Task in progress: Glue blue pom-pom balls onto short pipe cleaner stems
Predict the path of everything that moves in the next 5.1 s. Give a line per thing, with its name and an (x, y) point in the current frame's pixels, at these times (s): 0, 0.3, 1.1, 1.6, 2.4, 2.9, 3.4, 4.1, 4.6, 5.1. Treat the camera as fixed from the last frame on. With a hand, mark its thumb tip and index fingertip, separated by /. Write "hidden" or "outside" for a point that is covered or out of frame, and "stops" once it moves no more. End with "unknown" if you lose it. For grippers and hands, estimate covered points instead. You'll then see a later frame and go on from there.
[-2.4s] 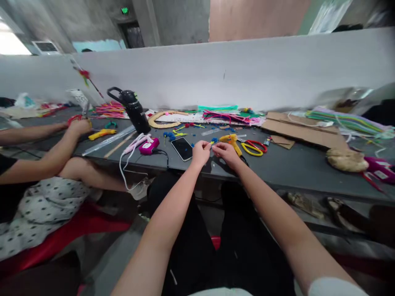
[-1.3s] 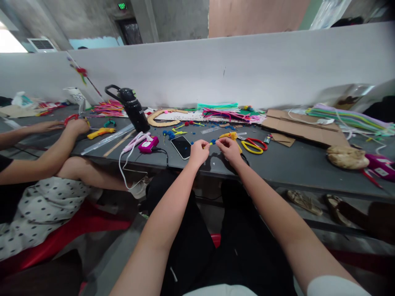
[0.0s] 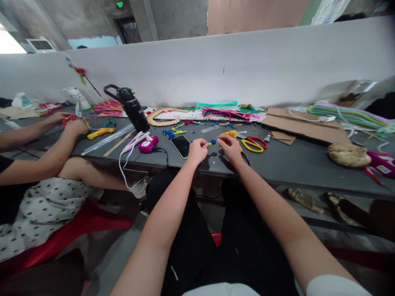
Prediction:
yellow pipe cleaner stem with blue pom-poms: (212, 143) (209, 144) (209, 147) (209, 147) (189, 135) (199, 138) (207, 140) stops
left hand: (207, 145)/(209, 147) (205, 147)/(207, 149) (206, 148)/(206, 150) (205, 148)/(205, 150) (187, 138)/(187, 139) (198, 141)/(199, 145) (210, 146)/(207, 150) (209, 144)/(205, 150) (208, 144)/(204, 150) (206, 145)/(203, 149)
right hand: (217, 140)/(217, 140) (213, 144)/(213, 143) (212, 146)/(212, 146) (212, 146)/(212, 146) (200, 145)/(200, 145) (208, 148)/(207, 146) (212, 149)/(212, 150) (214, 145)/(213, 148) (215, 143)/(217, 149) (231, 143)/(239, 147)

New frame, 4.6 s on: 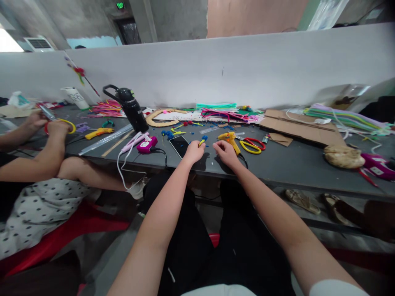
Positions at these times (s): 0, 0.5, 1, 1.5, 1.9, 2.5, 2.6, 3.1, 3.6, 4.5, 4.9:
yellow hot glue gun: (229, 138) (228, 138) (229, 138) (224, 145) stops
right hand: (213, 144)/(215, 150) (230, 144)/(237, 148) (225, 146)/(223, 146) (222, 153)/(222, 156) stops

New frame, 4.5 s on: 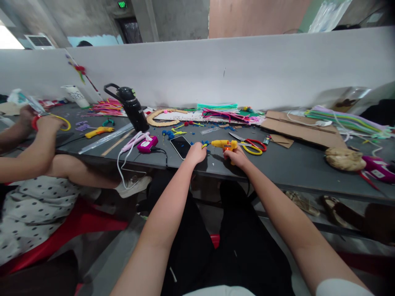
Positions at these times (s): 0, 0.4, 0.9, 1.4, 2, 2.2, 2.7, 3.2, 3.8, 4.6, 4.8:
right hand: (225, 154)/(226, 157) (225, 155)/(226, 158) (225, 155)/(227, 158) (225, 155)/(226, 157) (225, 147)/(228, 150) (222, 145)/(230, 148) (233, 147)/(238, 148) (210, 143)/(211, 146) stops

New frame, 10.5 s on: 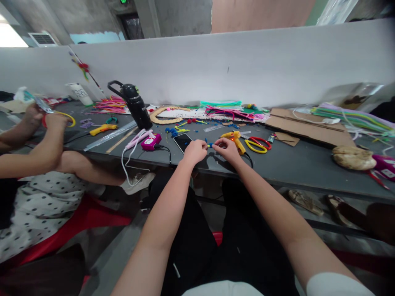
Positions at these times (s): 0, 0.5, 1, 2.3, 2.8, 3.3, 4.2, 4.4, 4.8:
yellow pipe cleaner stem with blue pom-poms: (210, 146) (210, 146) (210, 146) (210, 147) (211, 147) (209, 145) (196, 134) (190, 132) (187, 131)
left hand: (205, 149)/(207, 151) (207, 148)/(209, 152) (208, 148)/(209, 152) (206, 149)/(208, 151) (205, 150)/(208, 151) (205, 148)/(207, 150) (194, 138)/(197, 141) (189, 136)/(192, 139) (187, 135)/(189, 138)
right hand: (213, 146)/(215, 146) (213, 146)/(217, 147) (213, 147)/(217, 147) (213, 147)/(212, 146) (214, 145)/(213, 146) (216, 141)/(218, 148) (212, 147)/(209, 144) (204, 145)/(201, 143) (199, 144)/(196, 143)

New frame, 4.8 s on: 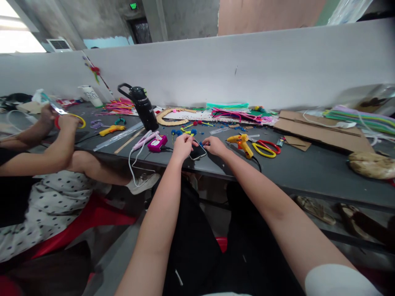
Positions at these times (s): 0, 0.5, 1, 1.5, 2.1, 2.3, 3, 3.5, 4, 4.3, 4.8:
yellow pipe cleaner stem with blue pom-poms: (193, 133) (197, 136) (216, 143) (221, 146) (220, 143) (219, 141) (216, 144) stops
left hand: (193, 137)/(195, 140) (198, 140)/(199, 143) (218, 146)/(218, 151) (223, 149)/(223, 155) (221, 147)/(221, 152) stops
right hand: (204, 147)/(202, 146) (210, 145)/(208, 144) (218, 151)/(217, 153) (222, 152)/(222, 154) (231, 147)/(234, 154) (240, 146)/(250, 146) (236, 149)/(236, 155) (234, 151)/(236, 158) (234, 151)/(238, 158) stops

